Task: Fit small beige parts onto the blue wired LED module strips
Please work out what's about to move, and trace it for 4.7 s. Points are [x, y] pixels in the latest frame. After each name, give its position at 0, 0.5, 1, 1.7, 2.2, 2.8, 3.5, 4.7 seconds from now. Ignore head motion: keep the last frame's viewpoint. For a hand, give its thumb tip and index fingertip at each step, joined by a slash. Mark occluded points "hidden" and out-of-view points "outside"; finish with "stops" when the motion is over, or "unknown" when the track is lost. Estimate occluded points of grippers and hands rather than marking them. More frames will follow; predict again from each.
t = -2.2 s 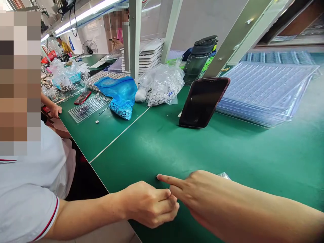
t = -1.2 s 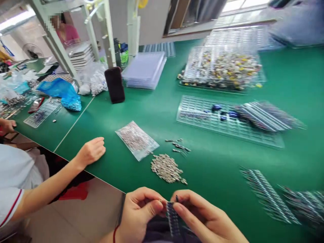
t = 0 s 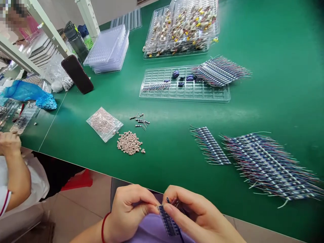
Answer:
short blue wired LED module strip: [169, 221] [170, 224] [171, 225] [169, 224] [169, 223] [169, 225] [168, 228] [166, 223]
left hand: [162, 210]/[162, 214] [163, 211]/[163, 215] [163, 209]/[163, 214] [161, 208]/[160, 211] [162, 208]/[159, 211] [163, 212]/[159, 215] [161, 212]/[158, 221] [159, 210]/[151, 202]
right hand: [162, 201]/[169, 217] [163, 202]/[171, 217] [163, 200]/[170, 216] [161, 199]/[169, 215] [159, 200]/[169, 215] [161, 205]/[170, 222] [160, 209]/[170, 228] [152, 201]/[160, 210]

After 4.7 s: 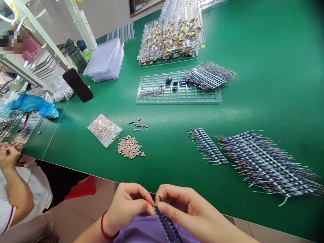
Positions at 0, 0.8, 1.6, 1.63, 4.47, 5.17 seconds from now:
short blue wired LED module strip: [168, 225] [162, 210] [168, 172] [167, 170] hidden [159, 166]
left hand: [160, 213]/[153, 206] [155, 201]/[154, 200] [131, 130]/[135, 131] [131, 128]/[134, 129] [118, 153]/[119, 153] [134, 147]/[136, 147]
right hand: [152, 204]/[162, 213] [158, 196]/[159, 200] [166, 159]/[164, 161] [165, 157]/[164, 159] unknown

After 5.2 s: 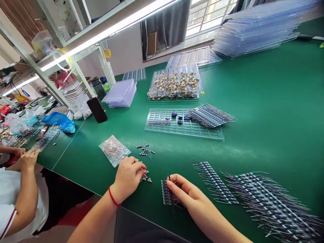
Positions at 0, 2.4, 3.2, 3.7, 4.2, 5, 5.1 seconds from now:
short blue wired LED module strip: [168, 192] hidden hidden [173, 231] [177, 238] stops
left hand: [143, 170]/[145, 170] [162, 214]/[160, 206] [163, 220]/[161, 217] [168, 224]/[167, 223] [170, 228]/[165, 226] stops

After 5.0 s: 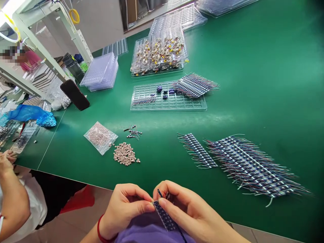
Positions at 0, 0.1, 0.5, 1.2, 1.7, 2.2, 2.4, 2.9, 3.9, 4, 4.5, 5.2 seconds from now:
short blue wired LED module strip: [164, 216] [164, 216] [164, 216] [163, 219] [163, 221] [163, 222] [161, 214] [164, 214] [157, 205] [158, 204] [154, 206] [167, 198]
left hand: [157, 209]/[152, 205] [157, 208]/[153, 205] [156, 208]/[151, 207] [161, 214]/[156, 214] [157, 214]/[154, 215] [151, 214]/[149, 208] [154, 209]/[147, 202] [151, 200]/[150, 201] [154, 204]/[152, 202] [154, 204]/[154, 204] [149, 199]/[148, 201] [139, 155]/[141, 156]
right hand: [157, 195]/[160, 208] [157, 195]/[160, 208] [156, 198]/[163, 212] [155, 203]/[165, 216] [154, 205]/[162, 216] [151, 204]/[160, 215] [150, 200]/[158, 210] [148, 191]/[162, 197] [152, 192]/[158, 201] [153, 193]/[157, 201] [152, 199]/[157, 203] [161, 185]/[160, 185]

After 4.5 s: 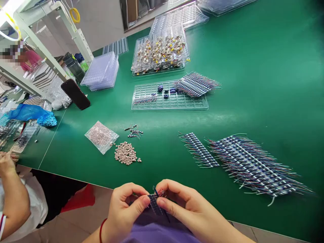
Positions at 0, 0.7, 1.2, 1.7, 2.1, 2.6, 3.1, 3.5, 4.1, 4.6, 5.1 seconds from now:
short blue wired LED module strip: [156, 205] [168, 198] [167, 186] [164, 185] [160, 197] [161, 201] [160, 198] stops
single wired LED module: hidden [143, 152] [142, 140] stops
left hand: [150, 198]/[149, 200] [140, 154]/[142, 156] [139, 160]/[142, 161] [147, 170]/[149, 172] [153, 190]/[150, 186] [156, 198]/[155, 194] [158, 197]/[155, 192] [156, 198]/[154, 194] [157, 201]/[155, 198] [160, 205]/[155, 198] [158, 205]/[154, 196]
right hand: [153, 198]/[159, 202] [163, 185]/[162, 184] [166, 176]/[168, 181] [165, 179]/[166, 181] [160, 189]/[161, 196] [163, 192]/[164, 201] [163, 190]/[163, 198] [165, 192]/[166, 201] [166, 194]/[166, 203] [167, 198]/[166, 207] [166, 195]/[166, 204]

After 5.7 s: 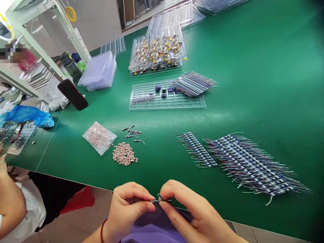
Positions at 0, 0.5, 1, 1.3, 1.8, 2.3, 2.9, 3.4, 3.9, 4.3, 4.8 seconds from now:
short blue wired LED module strip: [157, 202] [159, 209] [160, 212] [161, 211] [160, 211] [160, 211] [159, 214] [160, 217] [161, 219] [160, 218] [161, 223]
left hand: [158, 209]/[153, 201] [154, 205]/[151, 200] [154, 206]/[149, 203] [153, 205]/[148, 201] [153, 205]/[147, 202] [153, 205]/[147, 202] [156, 212]/[151, 207] [157, 215]/[153, 213] [157, 212]/[154, 214] [152, 213]/[151, 212] [152, 216]/[150, 211]
right hand: [166, 199]/[166, 210] [161, 197]/[163, 207] [155, 195]/[160, 207] [154, 193]/[159, 205] [152, 194]/[159, 206] [152, 194]/[159, 206] [156, 200]/[163, 213] [155, 201]/[162, 216] [154, 202]/[163, 217] [154, 203]/[161, 216] [154, 209]/[160, 223]

